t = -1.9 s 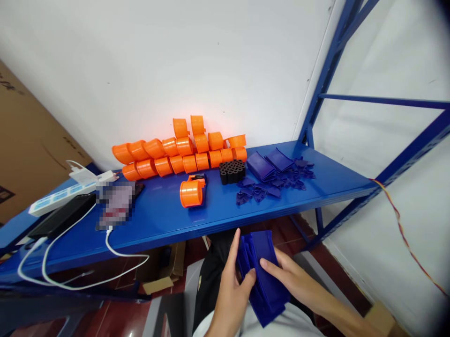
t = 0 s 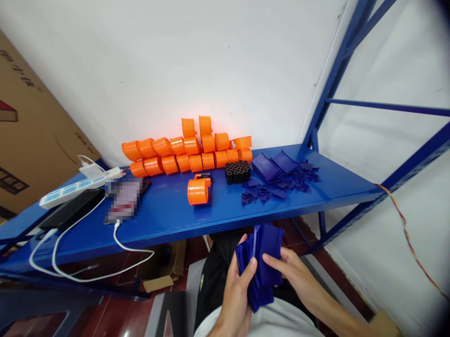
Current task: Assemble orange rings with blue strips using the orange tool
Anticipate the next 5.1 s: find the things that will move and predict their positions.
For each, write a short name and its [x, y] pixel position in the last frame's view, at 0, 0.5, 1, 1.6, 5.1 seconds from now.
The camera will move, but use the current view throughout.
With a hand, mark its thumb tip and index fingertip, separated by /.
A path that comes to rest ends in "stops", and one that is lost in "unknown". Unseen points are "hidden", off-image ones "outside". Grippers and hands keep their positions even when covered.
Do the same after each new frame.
stack of blue plastic strips: [260, 266] [260, 264] [263, 266] [267, 264] [303, 140]
left hand: [252, 254]/[241, 238] [254, 255]/[241, 236] [251, 253]/[255, 247] [246, 247]/[251, 247] unknown
right hand: [262, 254]/[257, 255] [265, 251]/[259, 248] [263, 255]/[257, 248] [269, 250]/[263, 242] [296, 151]/[295, 152]

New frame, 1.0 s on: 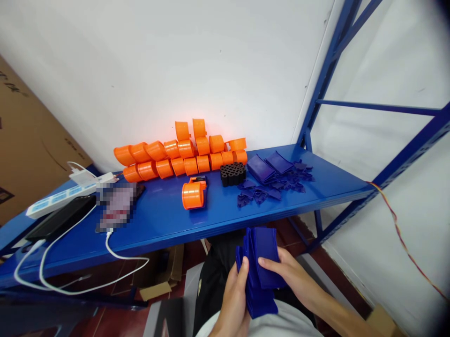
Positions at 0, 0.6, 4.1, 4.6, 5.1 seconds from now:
stack of blue plastic strips: [259, 270] [262, 267] [295, 141] stops
right hand: [259, 258]/[253, 250] [264, 252]/[260, 244] [290, 152]/[289, 152] unknown

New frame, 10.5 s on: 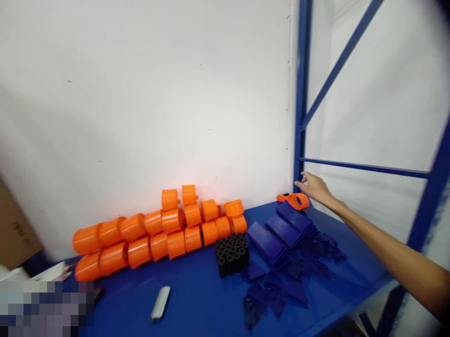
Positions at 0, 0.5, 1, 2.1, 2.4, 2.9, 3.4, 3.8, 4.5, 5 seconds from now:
orange ring dispenser body: [189, 194] [189, 194] [192, 182] outside outside outside outside outside outside outside
stack of metal blades: [161, 302] [161, 302] [161, 302] [161, 302] [163, 313] [207, 320] stops
single metal blade: hidden hidden hidden hidden hidden hidden [201, 258] [173, 263] [182, 261] [176, 268]
right hand: [292, 184]/[295, 178] [196, 203]/[189, 183] [192, 194]/[188, 179] [161, 335]/[165, 309] [154, 336]/[159, 313] outside/[202, 331] [204, 251]/[198, 261] [173, 264]/[181, 266] [186, 258]/[186, 264] [181, 266]/[175, 275]

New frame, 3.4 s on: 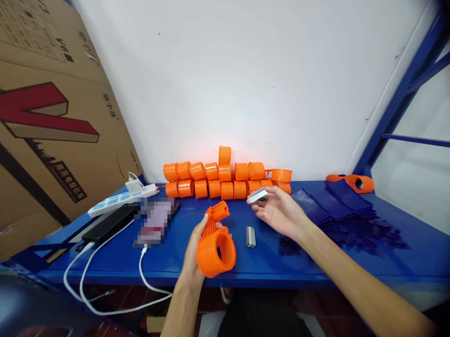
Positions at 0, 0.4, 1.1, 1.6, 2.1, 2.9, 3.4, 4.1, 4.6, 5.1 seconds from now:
orange ring dispenser body: [216, 245] [220, 246] [225, 246] [226, 248] [229, 246] hidden hidden [224, 242] [223, 244] [229, 250]
single metal blade: [257, 196] [235, 193] [238, 196] [235, 198] [222, 201] hidden hidden [226, 201] stops
left hand: [211, 215]/[218, 221] [214, 214]/[220, 220] [218, 214]/[222, 219] [221, 214]/[224, 220] [223, 214]/[227, 222] unknown
right hand: [260, 192]/[254, 197] [235, 193]/[239, 197] [241, 195]/[242, 198] [239, 197]/[233, 202] [227, 213]/[219, 196] [287, 183]/[285, 188] [296, 201]/[292, 203] [295, 227]/[291, 228] [289, 211]/[285, 209] [283, 203]/[289, 204]

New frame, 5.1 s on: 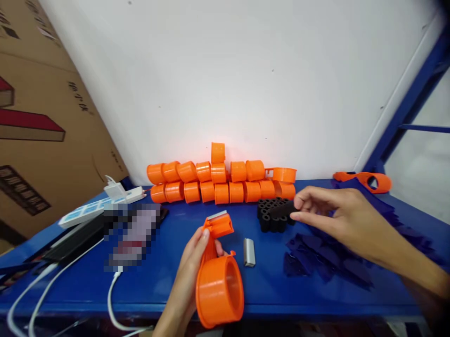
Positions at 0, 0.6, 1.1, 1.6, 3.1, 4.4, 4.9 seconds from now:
orange ring dispenser body: [219, 279] [221, 288] [207, 265] [209, 258] [212, 300] [215, 310] [218, 308]
black roller: [283, 212] [218, 225] [204, 215] [206, 217] [206, 233] [212, 236] [212, 235]
small blue side plate: hidden hidden hidden hidden [234, 221] [227, 227] [230, 225]
left hand: [213, 229]/[216, 238] [215, 233]/[219, 231] [206, 229]/[211, 228] [210, 227]/[210, 224] [211, 233]/[218, 235] [219, 237]/[223, 239] [221, 238]/[222, 237]
right hand: [288, 215]/[297, 216] [234, 229]/[230, 231] [270, 201]/[270, 207] [337, 209]/[337, 213] [233, 230]/[234, 216] [228, 241]/[220, 224] [230, 230]/[225, 213]

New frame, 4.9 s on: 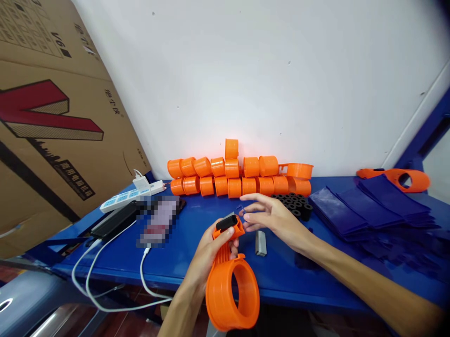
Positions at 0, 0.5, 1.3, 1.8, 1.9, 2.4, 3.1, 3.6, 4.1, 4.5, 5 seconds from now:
orange ring dispenser body: [232, 285] [235, 284] [239, 286] [241, 284] [238, 286] [232, 289] [223, 254] [228, 320] outside outside outside
black roller: [226, 223] [224, 223] [222, 223] [221, 223] [222, 223] [217, 224] hidden hidden hidden hidden hidden
small blue side plate: [243, 214] [239, 220] [236, 222] [236, 223] [233, 224] [227, 226] [213, 210] [218, 264] outside outside outside
single blue plastic strip: hidden hidden hidden hidden hidden hidden hidden [338, 204] [382, 286] outside outside
left hand: [234, 225]/[235, 226] [233, 225]/[233, 229] [233, 229]/[229, 230] [229, 230]/[229, 227] [216, 220]/[230, 229] [211, 217]/[227, 232] [204, 210]/[219, 218] unknown
right hand: [243, 218]/[239, 203] [241, 232]/[233, 213] [245, 233]/[231, 219] [246, 231]/[233, 218] [245, 234]/[231, 221] [243, 239]/[226, 222] [264, 225]/[248, 212] [346, 196]/[352, 203] [388, 265]/[401, 281] outside outside

